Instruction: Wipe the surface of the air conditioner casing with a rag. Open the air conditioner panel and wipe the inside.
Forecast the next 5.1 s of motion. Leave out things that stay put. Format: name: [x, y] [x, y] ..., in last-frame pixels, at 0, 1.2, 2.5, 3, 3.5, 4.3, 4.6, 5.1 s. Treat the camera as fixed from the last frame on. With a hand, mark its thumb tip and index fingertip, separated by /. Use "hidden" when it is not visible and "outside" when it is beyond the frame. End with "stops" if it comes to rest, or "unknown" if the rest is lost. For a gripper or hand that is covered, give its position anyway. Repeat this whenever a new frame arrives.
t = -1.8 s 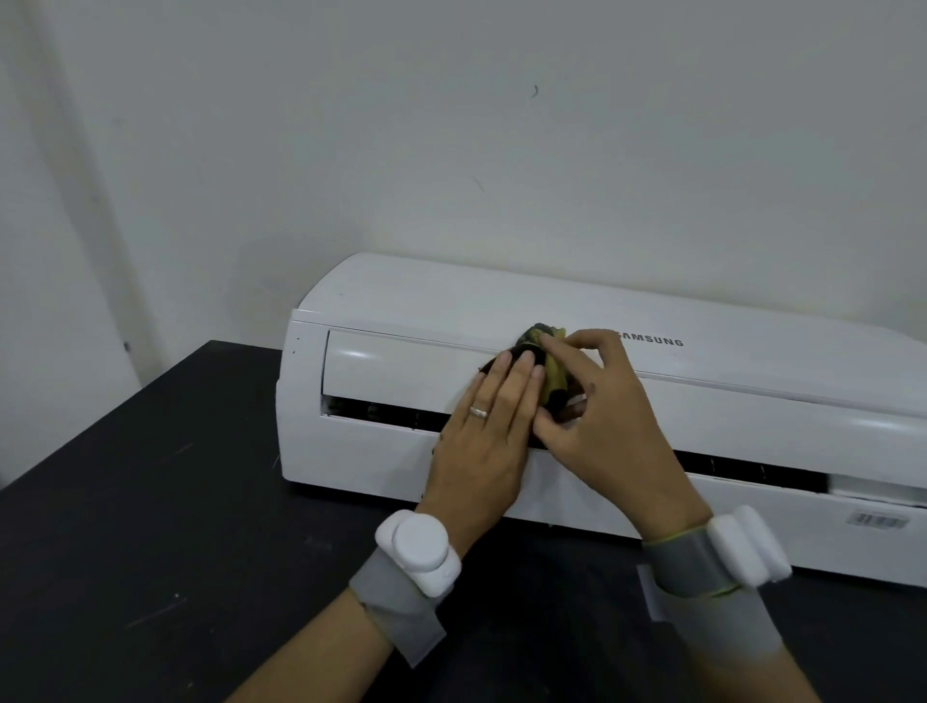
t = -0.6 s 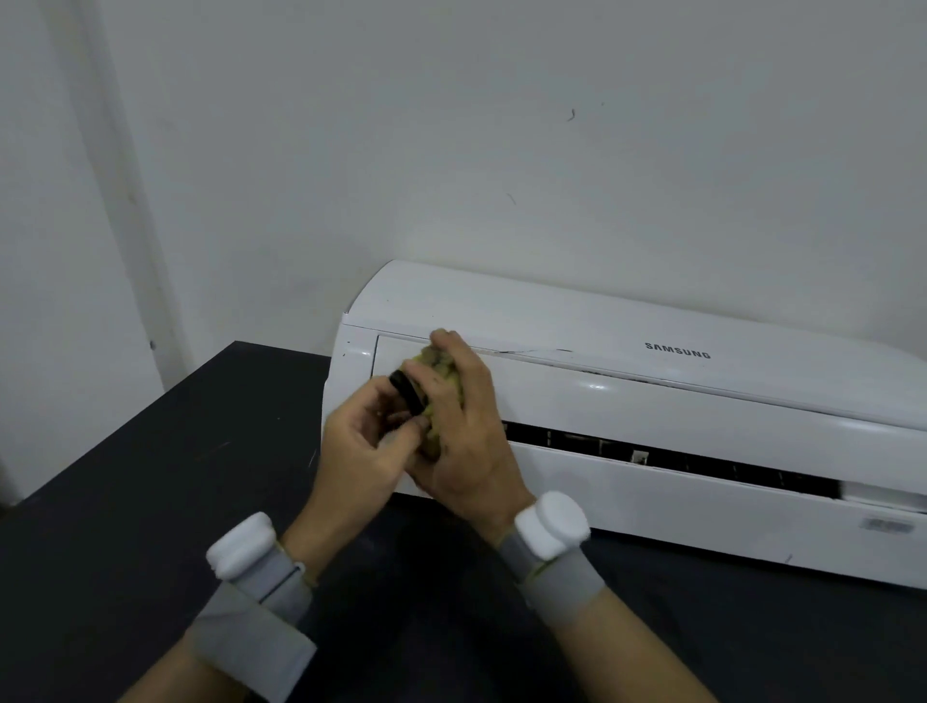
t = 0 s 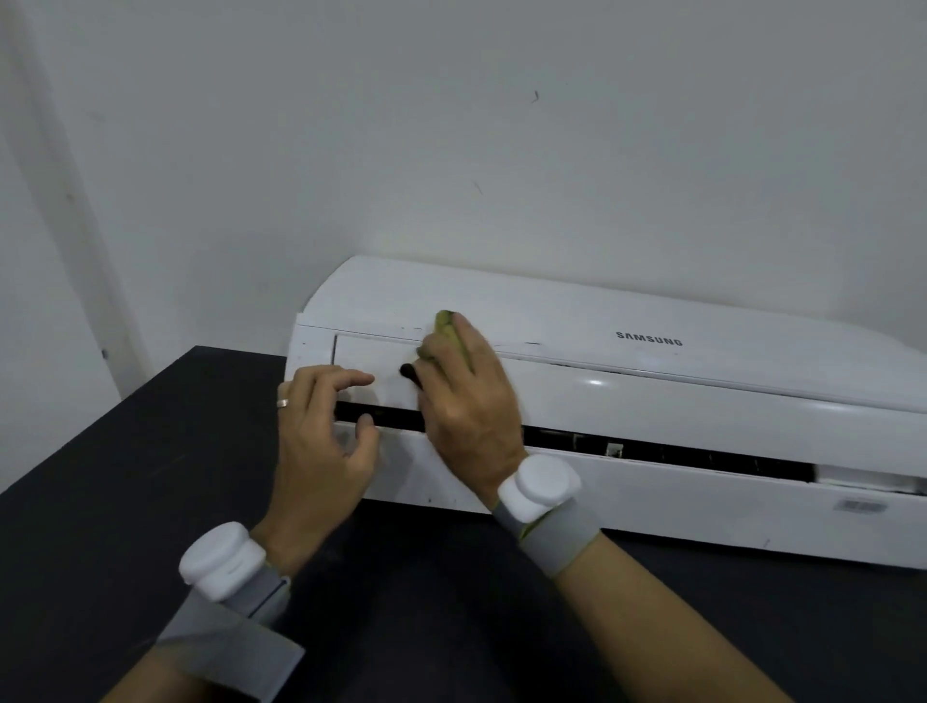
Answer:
yellow and dark gray rag: [439, 348] [333, 355] [829, 390] outside [909, 455] [778, 423] [791, 432] [789, 442]
white air conditioner vent flap: [620, 406] [620, 406] [620, 406] [620, 406] [620, 406] [626, 406] [633, 409] [617, 445]
left hand: [362, 415]/[364, 380] [337, 400]/[287, 332] [862, 450]/[863, 407] outside [878, 452]/[868, 403] [610, 422]/[591, 382] [600, 400]/[590, 379] [571, 469]/[592, 475]
right hand: [427, 355]/[434, 366] [325, 388]/[319, 376] [822, 414]/[811, 389] unknown

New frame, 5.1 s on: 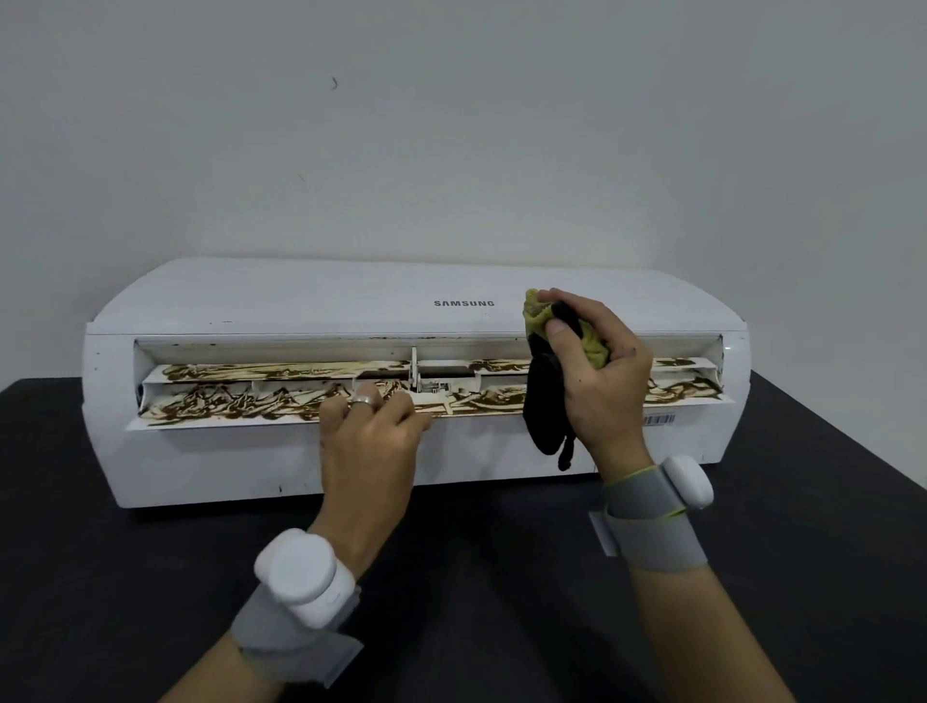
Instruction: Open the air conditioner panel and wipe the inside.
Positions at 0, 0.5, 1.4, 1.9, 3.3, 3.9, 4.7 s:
yellow and dark gray rag: [553, 370] [467, 423] [417, 497] [425, 523] [419, 678] [419, 580] [428, 656]
left hand: [403, 430]/[417, 432] [451, 382]/[500, 392] [379, 404]/[430, 441] [324, 420]/[373, 472] [451, 609]/[485, 548] [401, 478]/[421, 483] [423, 632]/[381, 659]
right hand: [554, 322]/[545, 295] [461, 391]/[459, 336] [405, 535]/[448, 491] [488, 507]/[477, 475] [458, 630]/[443, 508] [515, 489]/[489, 486] [514, 548]/[519, 526]

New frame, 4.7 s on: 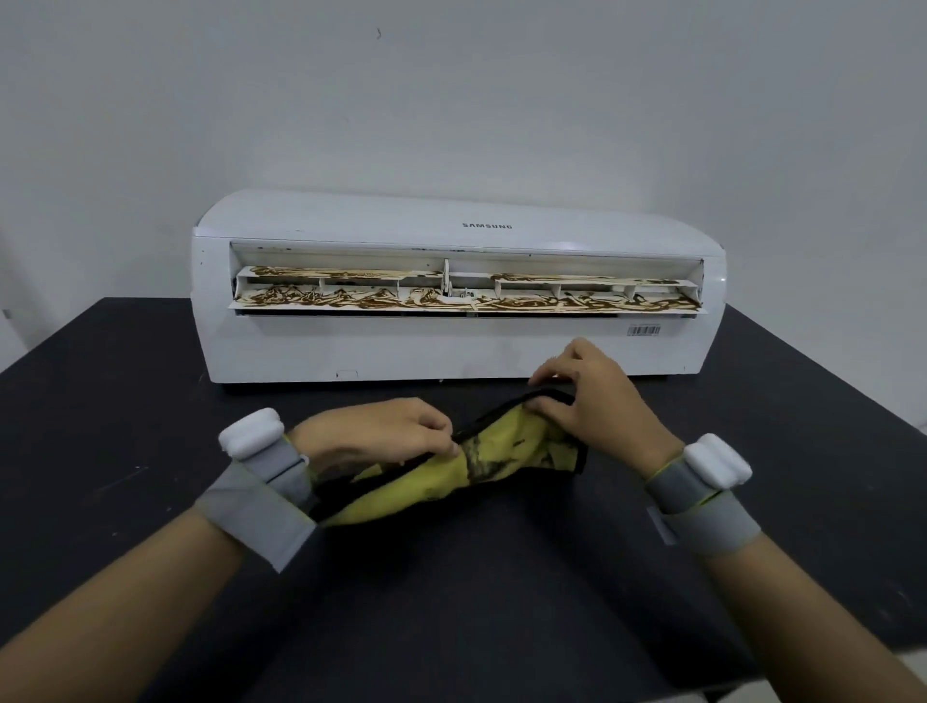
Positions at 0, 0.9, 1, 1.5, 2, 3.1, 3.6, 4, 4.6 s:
yellow and dark gray rag: [463, 464] [457, 444] [450, 422] [457, 381] [465, 392] [466, 465] [464, 463] [476, 462] [622, 362]
left hand: [461, 445]/[433, 455] [447, 360]/[460, 383] [409, 337]/[427, 354] [330, 300]/[336, 312] [336, 373]/[341, 380] [346, 434]/[355, 436] [411, 478]/[423, 416] [439, 496]/[450, 417] [616, 341]/[636, 346]
right hand: [527, 400]/[531, 385] [507, 384]/[501, 383] [549, 365]/[535, 366] [578, 373]/[581, 343] [595, 358]/[587, 347] [584, 431]/[589, 440] [528, 501]/[518, 427] [571, 458]/[560, 442] [637, 311]/[661, 299]

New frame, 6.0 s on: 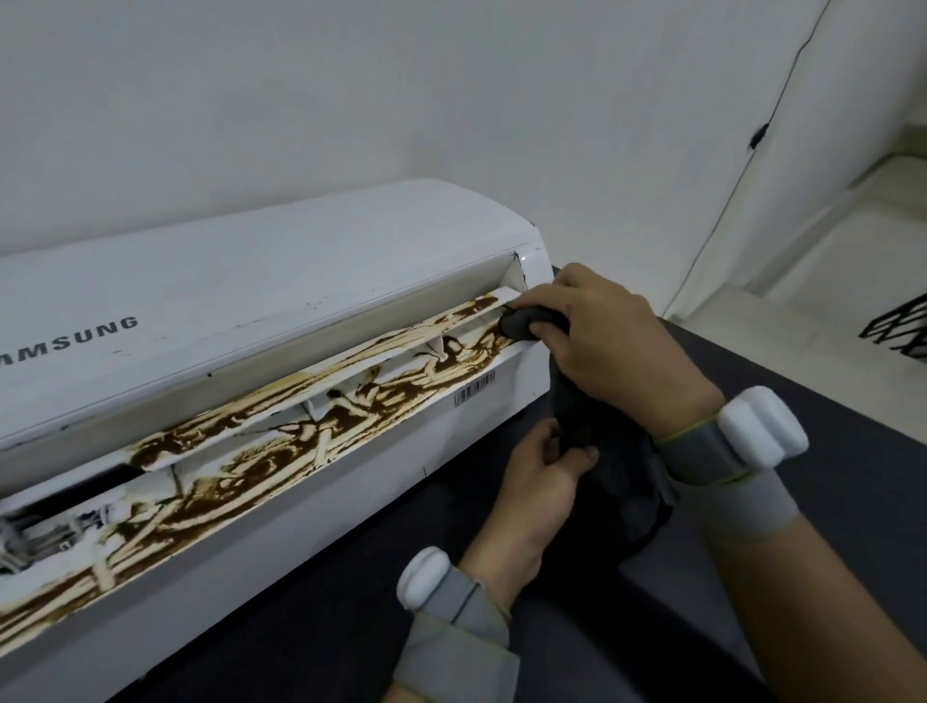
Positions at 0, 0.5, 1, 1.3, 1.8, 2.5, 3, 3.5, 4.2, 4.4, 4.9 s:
yellow and dark gray rag: [601, 442] [584, 434] [594, 426] [589, 428] [581, 448] [566, 448] [558, 449] [558, 445] [566, 455] [569, 455] [557, 457]
left hand: [596, 446]/[605, 422] [587, 435]/[598, 409] [592, 433]/[613, 414] [574, 423]/[583, 396] [554, 427]/[573, 389] [546, 422]/[568, 405] [539, 425]/[559, 407] [541, 442]/[561, 423] [547, 443]/[567, 427] [547, 443]/[564, 428] [538, 438]/[552, 423]
right hand: [530, 312]/[508, 287] [526, 309]/[534, 304] [522, 317]/[533, 319] [523, 315]/[533, 311] [545, 342]/[514, 302] [532, 337]/[505, 289] [519, 345]/[502, 303] [544, 346]/[556, 303] [532, 346]/[509, 311] [533, 347]/[509, 312] [506, 338]/[511, 319]

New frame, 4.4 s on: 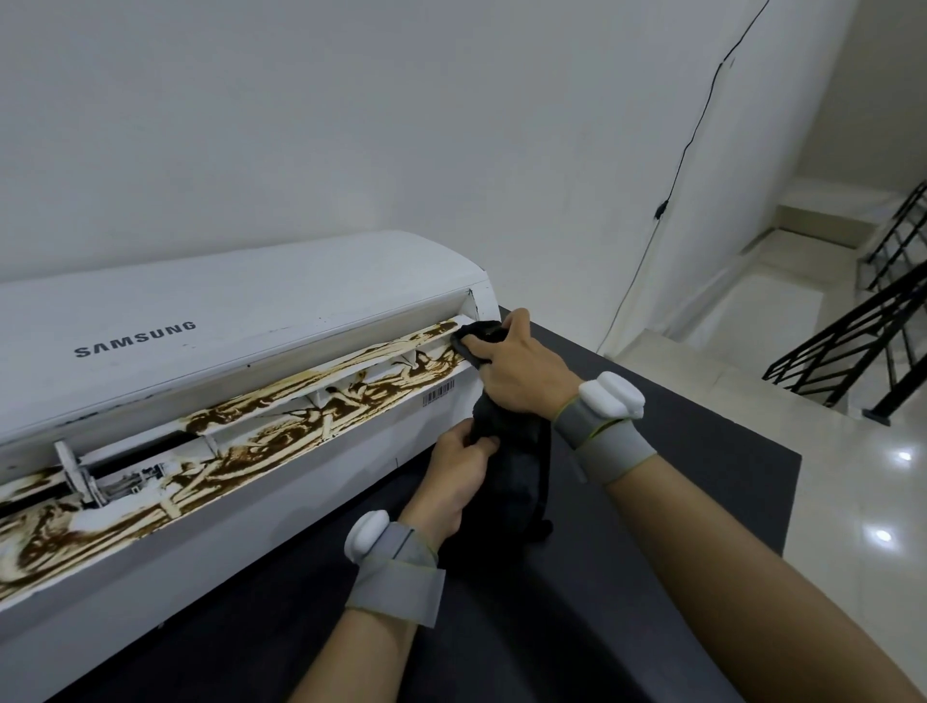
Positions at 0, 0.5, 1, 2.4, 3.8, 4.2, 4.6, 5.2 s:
yellow and dark gray rag: [511, 442] [503, 445] [504, 442] [490, 451] [498, 447] [497, 445] [486, 443] [478, 448]
left hand: [495, 434]/[508, 421] [488, 431]/[498, 418] [489, 436]/[501, 421] [475, 432]/[493, 421] [477, 438]/[469, 364] [469, 446]/[470, 373] [454, 396]/[448, 353] [429, 379]/[374, 286]
right hand: [484, 360]/[465, 335] [463, 353]/[466, 341] [483, 372]/[462, 324] [471, 358]/[469, 345] [484, 370]/[469, 327] stops

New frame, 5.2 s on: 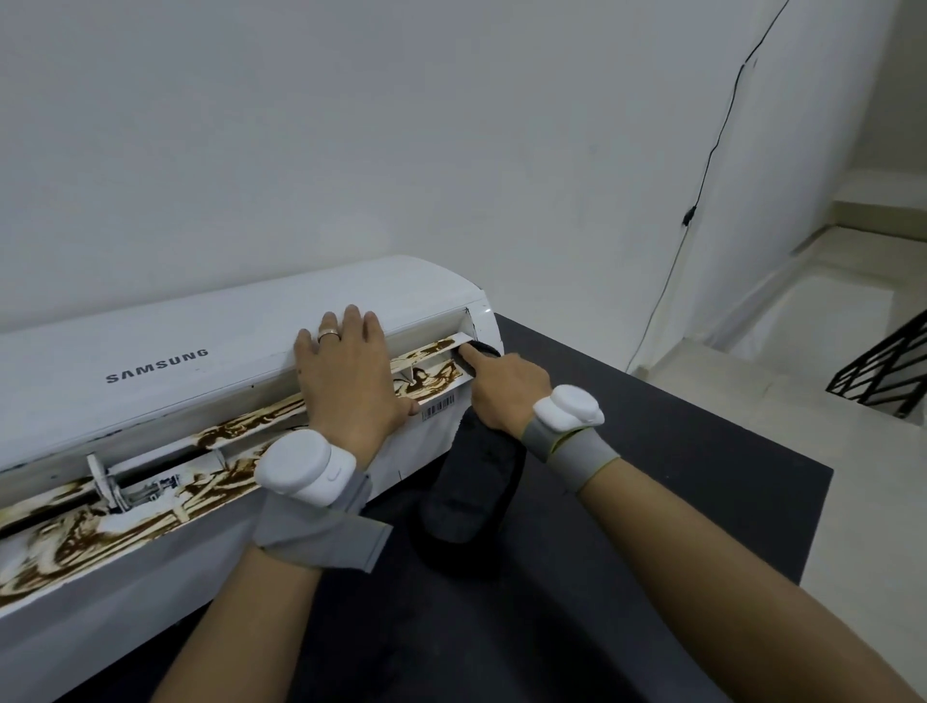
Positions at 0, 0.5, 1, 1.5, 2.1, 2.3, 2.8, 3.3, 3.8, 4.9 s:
yellow and dark gray rag: [478, 461] [484, 459] [493, 443] [501, 448] [492, 448] [486, 460] stops
left hand: [424, 395]/[371, 310] [415, 400]/[374, 310] [412, 400]/[372, 314] [412, 402]/[371, 311] [402, 408]/[373, 314] [402, 409]/[373, 315] [396, 411]/[372, 312] [390, 415]/[372, 311] [395, 421]/[372, 315] [403, 421]/[374, 315]
right hand: [482, 386]/[463, 344] [480, 375]/[482, 356] [489, 354]/[489, 346] [490, 375]/[479, 349] [479, 379]/[472, 363] [466, 379]/[458, 363] [456, 396]/[428, 365] [452, 406]/[414, 371] [450, 399]/[414, 374] [463, 390]/[453, 363]

